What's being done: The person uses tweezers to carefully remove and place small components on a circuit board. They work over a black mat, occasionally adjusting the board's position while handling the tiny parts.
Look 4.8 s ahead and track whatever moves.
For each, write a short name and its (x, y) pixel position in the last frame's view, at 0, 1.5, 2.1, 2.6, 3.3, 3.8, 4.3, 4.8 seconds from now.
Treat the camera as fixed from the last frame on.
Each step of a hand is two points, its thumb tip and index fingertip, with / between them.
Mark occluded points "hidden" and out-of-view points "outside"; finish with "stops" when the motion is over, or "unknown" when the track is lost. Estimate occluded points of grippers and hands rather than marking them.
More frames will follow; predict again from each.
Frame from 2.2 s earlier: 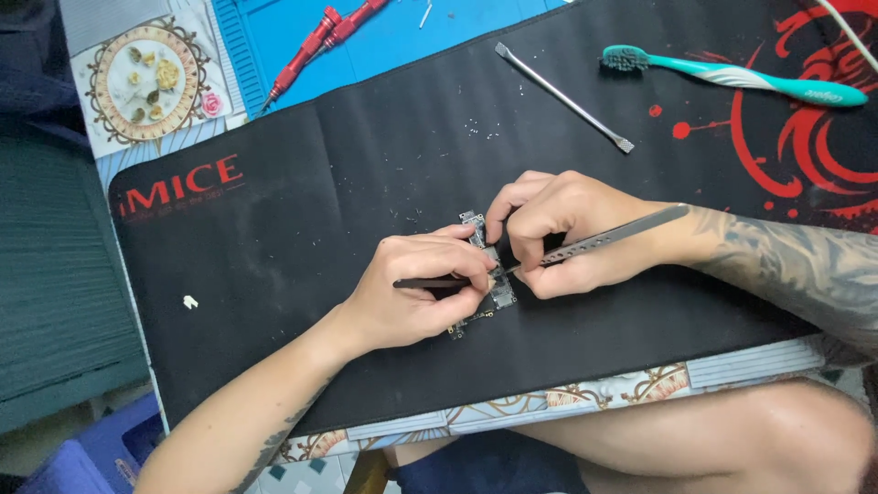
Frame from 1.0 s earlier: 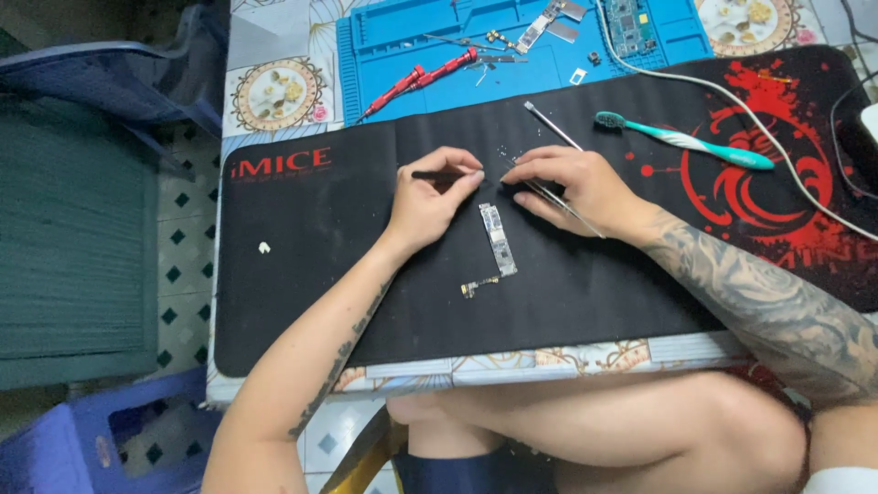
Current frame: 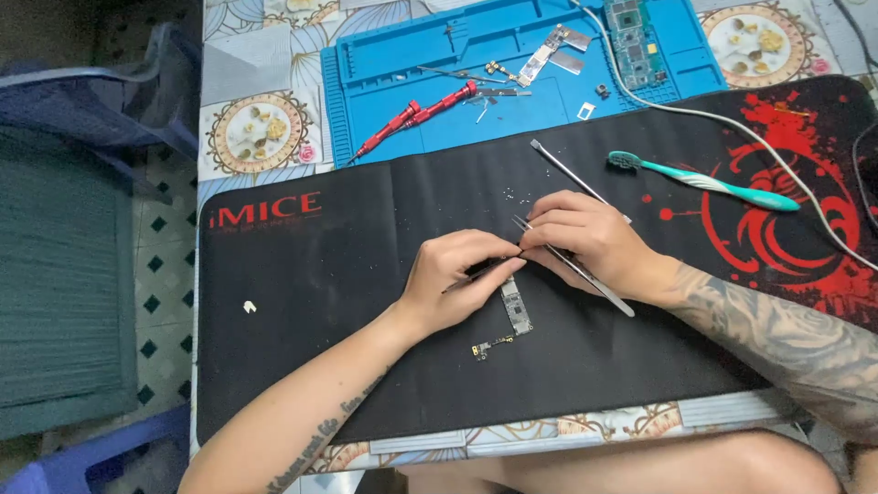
black tweezers: (477, 272) (475, 277) (472, 281) (474, 283) (474, 288) stops
silver tweezers: (575, 266) (581, 272) (586, 279) (583, 277) (585, 285) stops
left hand: (518, 257)/(527, 249) (509, 268)/(517, 261) (513, 272)/(518, 264) (514, 273)/(521, 267) (514, 277)/(522, 271) stops
right hand: (525, 245)/(522, 246) (527, 260)/(525, 257) (529, 263)/(525, 263) (528, 264)/(524, 264) (528, 268)/(524, 269) stops

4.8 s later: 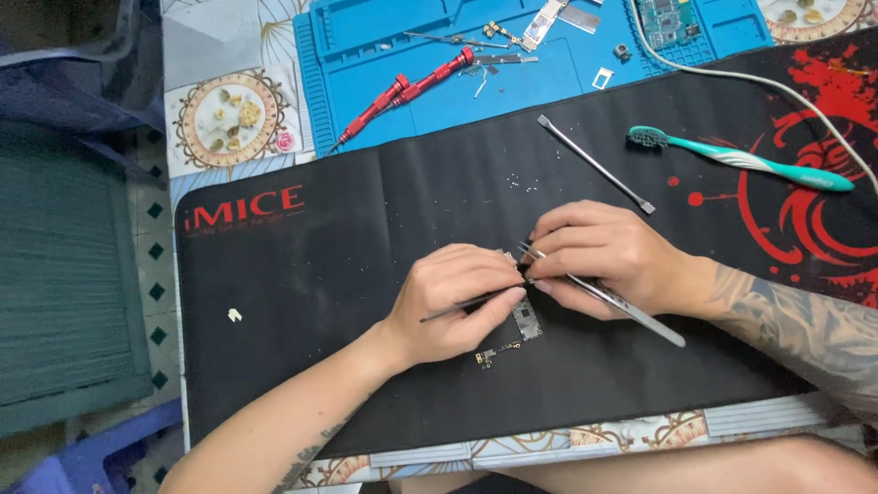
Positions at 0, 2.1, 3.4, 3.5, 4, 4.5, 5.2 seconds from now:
silver tweezers: (604, 295) (624, 303) (612, 315) stops
left hand: (519, 290)/(527, 285) (514, 307)/(512, 309) (504, 314)/(499, 318) stops
right hand: (537, 278)/(529, 277) (560, 312)/(576, 323) (548, 321)/(557, 331) (547, 323)/(559, 333) (549, 319)/(561, 336) stops

